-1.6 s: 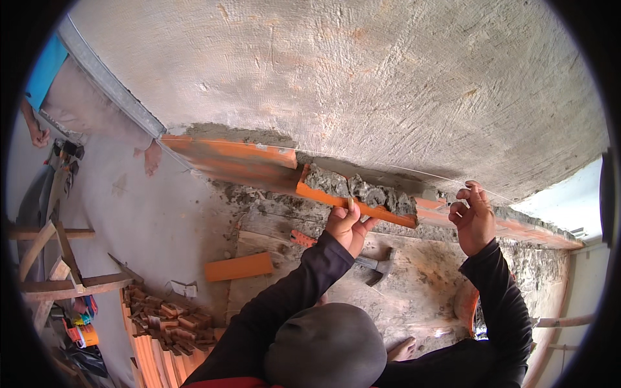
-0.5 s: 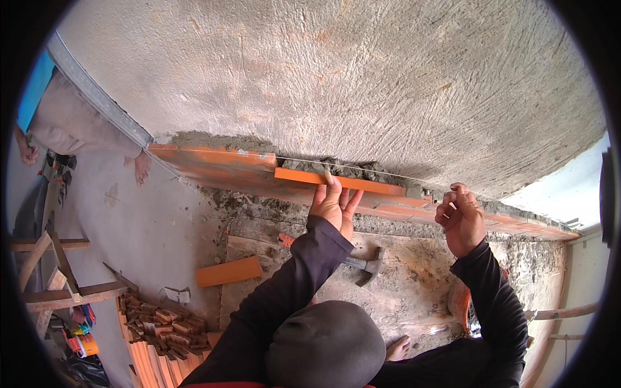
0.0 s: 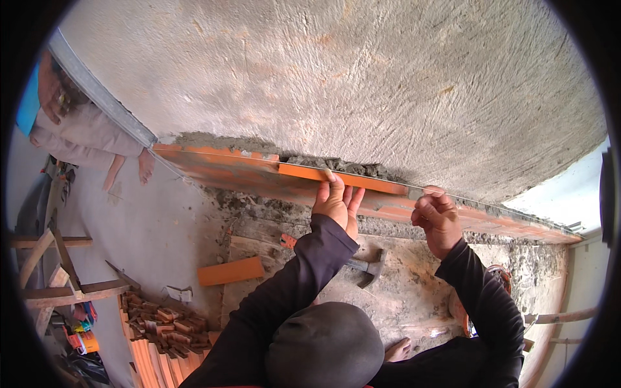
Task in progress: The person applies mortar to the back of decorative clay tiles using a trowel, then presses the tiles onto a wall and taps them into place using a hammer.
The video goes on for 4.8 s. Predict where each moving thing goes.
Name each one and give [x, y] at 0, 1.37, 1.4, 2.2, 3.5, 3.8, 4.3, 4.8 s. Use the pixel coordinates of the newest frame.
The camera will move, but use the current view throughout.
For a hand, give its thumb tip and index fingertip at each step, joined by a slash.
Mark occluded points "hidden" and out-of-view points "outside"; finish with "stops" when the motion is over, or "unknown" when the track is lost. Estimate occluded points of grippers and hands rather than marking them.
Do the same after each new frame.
orange clay tile: [343, 178] [348, 175] [347, 175] [344, 175] [331, 167] [339, 163] [339, 171] [341, 172]
claw hammer with orange and black handle: [347, 262] [347, 262] [347, 262] [347, 262] [346, 261] [365, 276] [356, 283] [356, 283]
round orange tape measure: hidden hidden hidden hidden [333, 359] [333, 359] [304, 332] [270, 295]
left hand: [333, 172]/[334, 174] [381, 186]/[306, 176] [381, 186]/[307, 176] [384, 189]/[302, 175] [357, 166]/[286, 160] [370, 173]/[288, 160] [375, 179]/[294, 170] [379, 180]/[299, 175]
right hand: [422, 202]/[423, 191] [409, 192]/[416, 186] [410, 192]/[416, 186] [407, 194]/[406, 199] [365, 278]/[366, 278] [390, 299]/[385, 297] [336, 373]/[320, 370] [277, 294]/[265, 282]

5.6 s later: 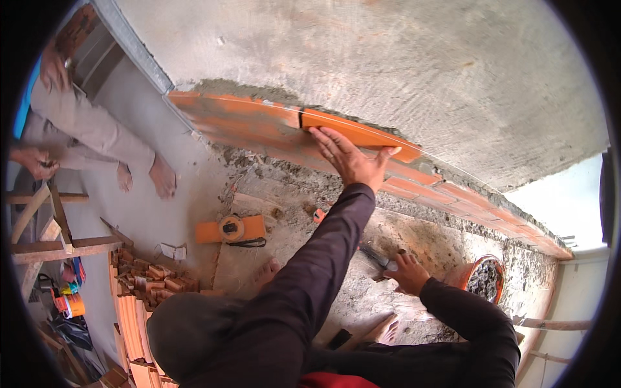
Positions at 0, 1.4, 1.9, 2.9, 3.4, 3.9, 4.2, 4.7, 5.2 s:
claw hammer with orange and black handle: [364, 248] [406, 225] [407, 224] [411, 223] [410, 217] [405, 219] [401, 223] [395, 221] [405, 216]
right hand: [395, 286]/[386, 273] [422, 297]/[428, 285] [421, 299]/[428, 286] [424, 299]/[432, 287] [427, 294]/[435, 281] [427, 298]/[435, 285] [426, 298]/[432, 284] [424, 295]/[430, 280] [430, 296]/[439, 281]

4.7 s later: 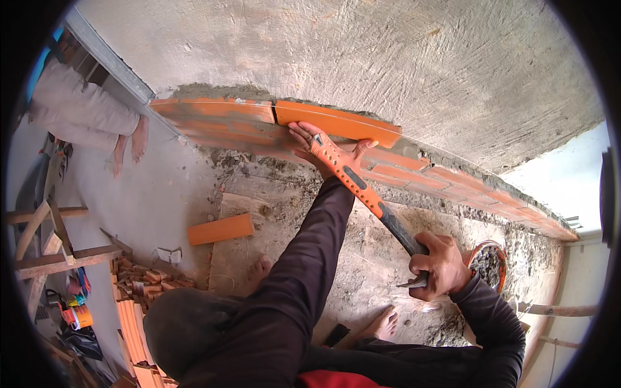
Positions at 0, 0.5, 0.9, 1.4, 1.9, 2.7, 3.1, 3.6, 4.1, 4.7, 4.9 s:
claw hammer with orange and black handle: [379, 209] [389, 202] [405, 177] [402, 168] [397, 168] [445, 168] [464, 166] [444, 168] [438, 164] [431, 157] [418, 160]
right hand: [418, 286]/[422, 270] [423, 287]/[432, 271] [444, 283]/[444, 249] [450, 262]/[450, 233] [449, 257]/[448, 233] [492, 257]/[487, 233] [503, 242]/[517, 229] [493, 232]/[505, 223] [492, 226]/[501, 215] [488, 222]/[494, 217] [479, 221]/[487, 217]

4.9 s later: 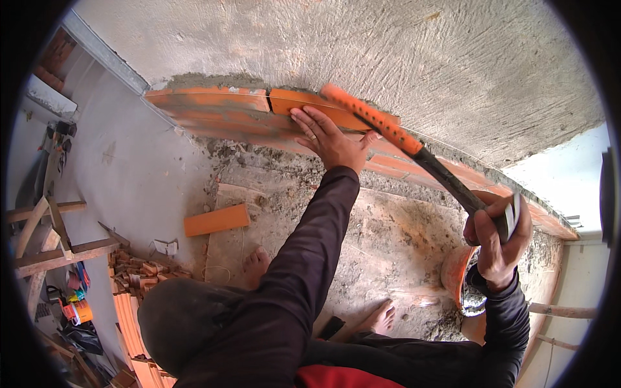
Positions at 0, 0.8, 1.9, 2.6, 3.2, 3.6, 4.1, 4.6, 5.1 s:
claw hammer with orange and black handle: [417, 150] [396, 146] [447, 159] [427, 155] [404, 223] [407, 229] [364, 240] [377, 227] [375, 224]
right hand: [480, 215]/[488, 212] [467, 207]/[474, 190] [506, 220]/[511, 210] [490, 217]/[498, 199] [473, 303]/[474, 285] [429, 319]/[430, 295] [403, 312]/[390, 297] [399, 301]/[391, 284] [398, 293]/[390, 279]

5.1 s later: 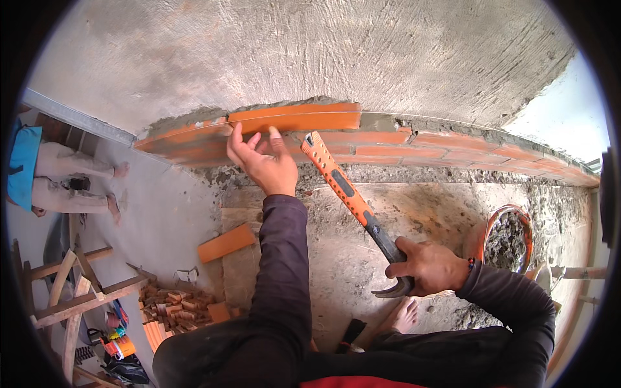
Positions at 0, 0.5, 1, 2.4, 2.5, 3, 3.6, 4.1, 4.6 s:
orange clay tile: [295, 118] [295, 118] [295, 118] [308, 121] [322, 112] [294, 118] stops
claw hammer with orange and black handle: [368, 221] [351, 206] [346, 196] [296, 28] [285, 20] [213, 117] [179, 196] [185, 183] [173, 74]
left hand: [272, 132]/[241, 123] [259, 150]/[243, 142] [288, 140]/[263, 143] [360, 104]/[345, 119] [382, 99]/[364, 114] [319, 149]/[305, 137] outside outside [181, 173]/[200, 159]
right hand: [406, 290]/[393, 278] [405, 272]/[387, 260] [413, 297]/[396, 260] outside outside unknown

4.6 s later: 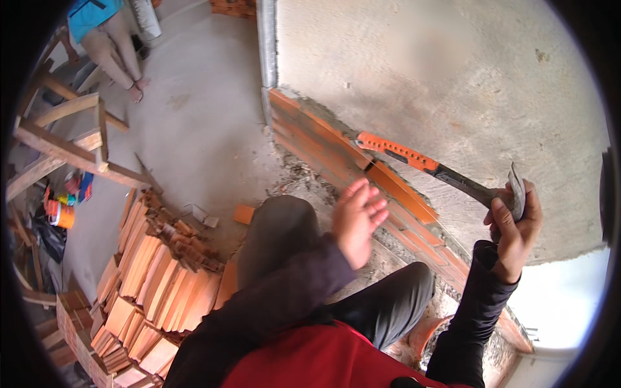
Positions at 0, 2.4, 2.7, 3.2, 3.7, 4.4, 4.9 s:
claw hammer with orange and black handle: [437, 170] [463, 171] [464, 178] [444, 171] [443, 167] [447, 165] [451, 168]
left hand: [360, 187]/[361, 182] [423, 223]/[384, 198] [419, 220]/[377, 186] [421, 220]/[379, 187] [421, 221]/[381, 189] stops
right hand: [493, 200]/[503, 182] [509, 150]/[516, 122] [515, 176]/[521, 144] [499, 166]/[500, 132] [488, 152]/[487, 115] [482, 141]/[481, 104] [492, 150]/[481, 108]

